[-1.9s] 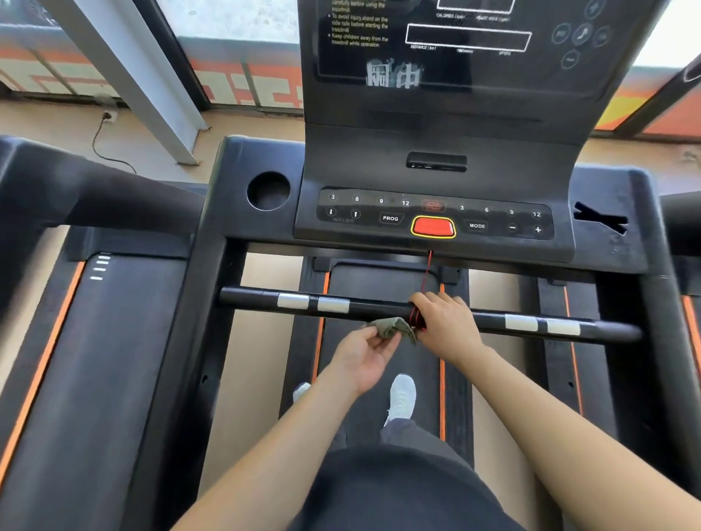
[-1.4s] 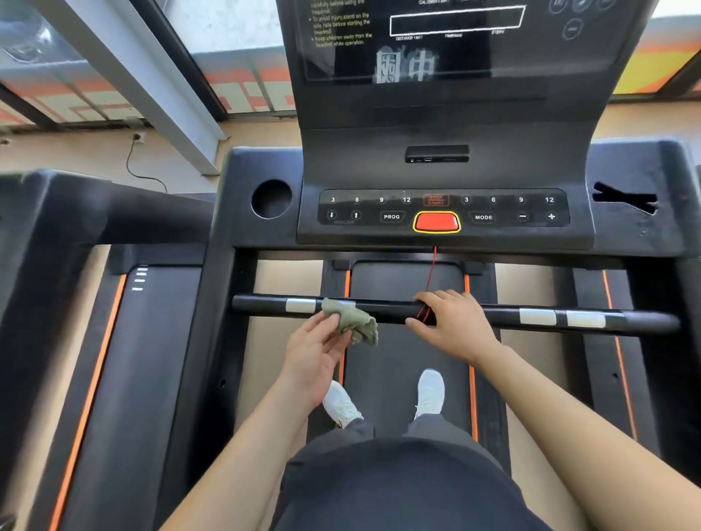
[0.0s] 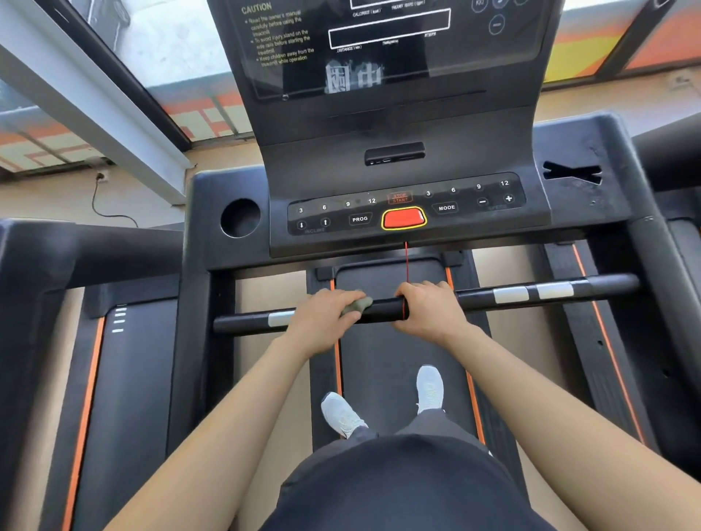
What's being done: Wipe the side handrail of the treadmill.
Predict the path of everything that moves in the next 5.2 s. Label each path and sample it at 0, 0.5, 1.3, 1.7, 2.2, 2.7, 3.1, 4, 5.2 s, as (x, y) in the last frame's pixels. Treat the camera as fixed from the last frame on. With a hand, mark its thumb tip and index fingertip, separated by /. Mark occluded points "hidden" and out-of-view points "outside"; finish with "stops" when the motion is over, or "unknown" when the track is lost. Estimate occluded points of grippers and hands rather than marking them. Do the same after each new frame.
small green cleaning cloth: (357, 303) (364, 301) (352, 297) (434, 301) (496, 295) (525, 280) (544, 254) (548, 244) (470, 302)
left hand: (355, 310)/(363, 292) (361, 303)/(365, 294) (367, 311)/(369, 305) (415, 290)/(430, 284) (485, 287)/(484, 284) (501, 269)/(508, 270) (541, 261)/(523, 247) (534, 225)/(540, 230) (459, 312)/(456, 286)
right hand: (394, 318)/(399, 299) (407, 321)/(406, 305) (401, 319)/(397, 286) (444, 303)/(448, 298) (502, 312)/(507, 300) (562, 285)/(544, 276) (573, 249)/(551, 261) (576, 236)/(565, 234) (457, 321)/(461, 289)

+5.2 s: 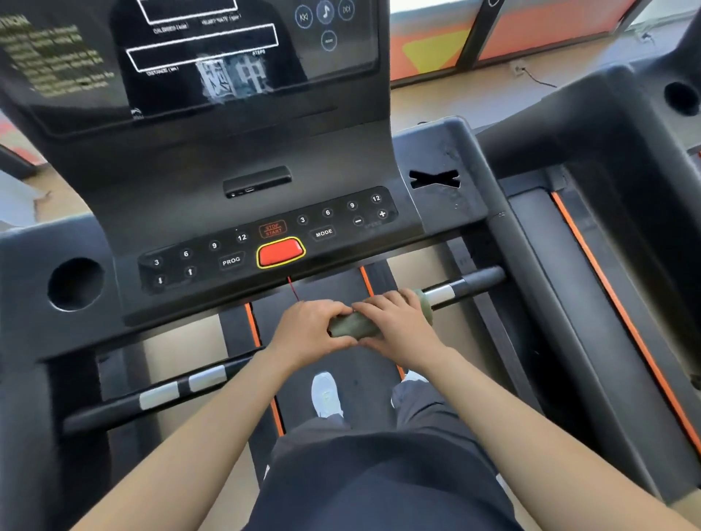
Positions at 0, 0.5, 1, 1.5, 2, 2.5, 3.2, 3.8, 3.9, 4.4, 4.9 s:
small green cleaning cloth: (367, 322) (356, 325) (354, 325) (373, 317) (456, 284) (490, 283) (443, 299) (348, 332) (340, 334) (383, 317) (457, 295)
left hand: (356, 338)/(351, 309) (323, 349)/(312, 329) (302, 352)/(299, 338) (358, 338)/(354, 298) (449, 299)/(444, 281) (490, 274)/(483, 272) (463, 292)/(447, 297) (341, 333)/(346, 323) (331, 337)/(331, 328) (371, 321)/(352, 327) (444, 288)/(441, 282)
right hand: (359, 345)/(358, 309) (346, 346)/(354, 316) (342, 347)/(339, 315) (361, 341)/(358, 308) (457, 305)/(458, 273) (480, 303)/(481, 294) (448, 297)/(448, 286) (338, 340)/(334, 329) (327, 345)/(322, 337) (394, 320)/(387, 318) (485, 284)/(493, 289)

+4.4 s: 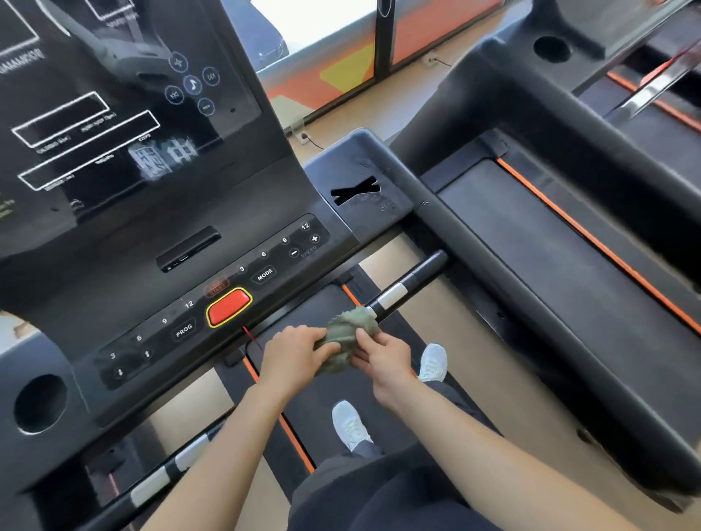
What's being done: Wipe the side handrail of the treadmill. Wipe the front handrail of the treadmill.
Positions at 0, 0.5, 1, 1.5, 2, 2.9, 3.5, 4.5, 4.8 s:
small green cleaning cloth: (347, 334) (408, 290) (445, 217) (417, 206) (368, 156) (375, 190) (362, 157) (378, 200) (362, 179)
left hand: (336, 342)/(319, 354) (395, 287)/(392, 283) (423, 199)/(422, 180) (439, 200)/(436, 189) (371, 159)/(358, 132) (380, 217)/(352, 187) (360, 145)/(352, 121) (383, 245)/(365, 213) (371, 206)/(341, 186)
right hand: (359, 333)/(352, 334) (430, 271)/(438, 274) (461, 216)/(473, 184) (432, 228)/(440, 197) (376, 177)/(376, 146) (388, 225)/(382, 203) (366, 156)/(364, 129) (394, 243)/(388, 214) (380, 206)/(373, 185)

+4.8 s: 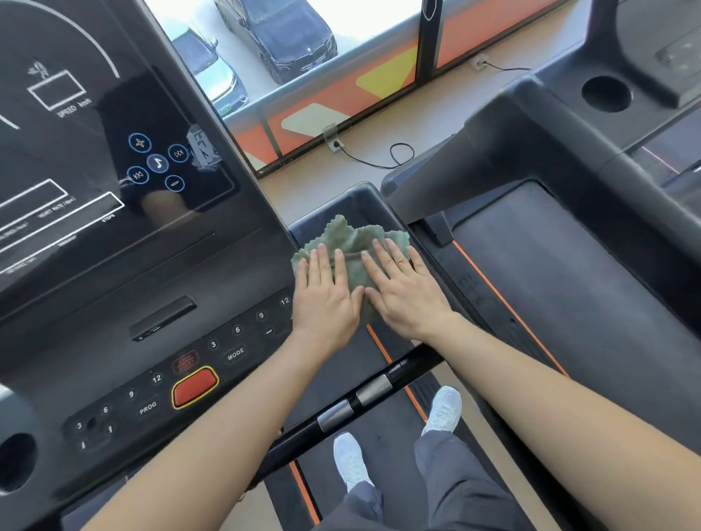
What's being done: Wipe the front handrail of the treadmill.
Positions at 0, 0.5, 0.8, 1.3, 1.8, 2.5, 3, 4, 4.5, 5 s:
small green cleaning cloth: (354, 250) (341, 212) (373, 229) (449, 322) (447, 328) (596, 528) outside outside outside (546, 439)
left hand: (359, 285)/(332, 253) (346, 223)/(325, 196) (391, 261)/(381, 225) (424, 330)/(449, 303) (429, 331)/(472, 303) (570, 529)/(616, 489) outside outside outside (549, 424)/(528, 395)
right hand: (368, 287)/(368, 253) (350, 219)/(348, 187) (397, 265)/(408, 227) (455, 370)/(483, 320) (445, 351)/(481, 307) outside/(638, 518) outside outside outside (557, 458)/(576, 451)

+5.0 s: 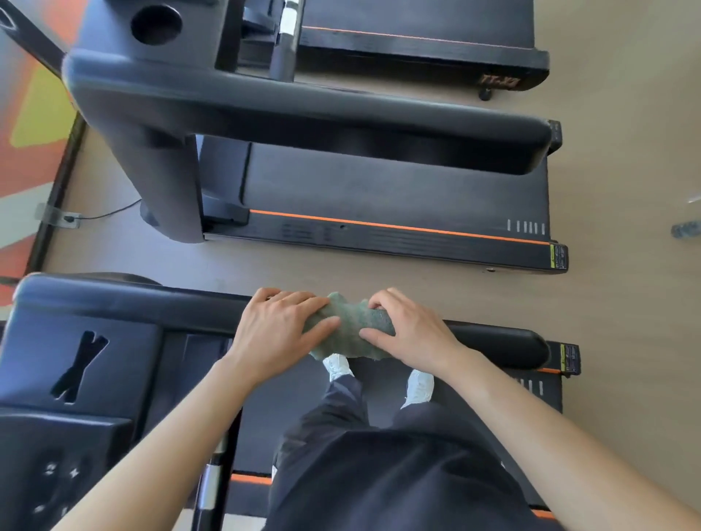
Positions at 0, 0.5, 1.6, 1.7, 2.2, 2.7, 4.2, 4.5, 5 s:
small green cleaning cloth: (348, 326) (272, 316) (173, 299) (191, 300) (315, 315) (428, 330) (501, 349) (419, 340) (330, 338)
left hand: (334, 320)/(321, 307) (255, 301)/(241, 296) (162, 277)/(170, 278) (181, 278)/(190, 281) (309, 302)/(306, 302) (429, 315)/(418, 314) (471, 365)/(474, 342) (401, 350)/(396, 340) (354, 369)/(315, 348)
right hand: (361, 332)/(372, 312) (289, 307)/(292, 299) (192, 287)/(193, 294) (210, 288)/(211, 294) (336, 306)/(330, 303) (450, 320)/(437, 317) (523, 371)/(520, 341) (452, 367)/(440, 333) (387, 350)/(353, 337)

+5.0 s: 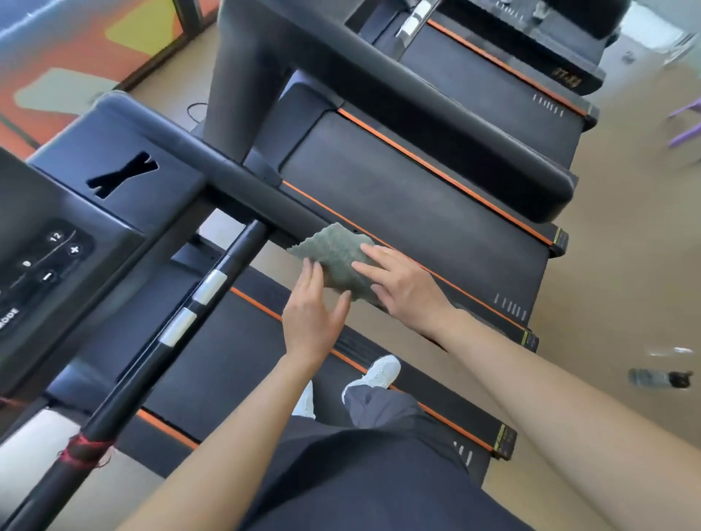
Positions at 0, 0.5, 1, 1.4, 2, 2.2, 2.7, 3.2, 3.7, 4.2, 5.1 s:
small green cleaning cloth: (338, 258) (299, 230) (319, 244) (371, 278) (450, 326) (472, 338) (497, 359) (476, 340) (423, 295) (356, 259) (232, 247)
left hand: (346, 294)/(322, 262) (300, 252)/(285, 242) (321, 264)/(301, 255) (377, 299)/(361, 283) (455, 347)/(443, 331) (477, 360)/(465, 342) (492, 384)/(498, 365) (475, 364)/(459, 328) (416, 308)/(397, 280) (338, 262)/(328, 244) (202, 286)/(197, 295)
right hand: (380, 291)/(359, 265) (337, 270)/(309, 247) (350, 282)/(327, 251) (406, 315)/(390, 281) (476, 362)/(473, 325) (496, 373)/(496, 338) (509, 386)/(509, 361) (490, 366)/(495, 332) (438, 314)/(439, 283) (369, 272)/(377, 243) (265, 262)/(244, 237)

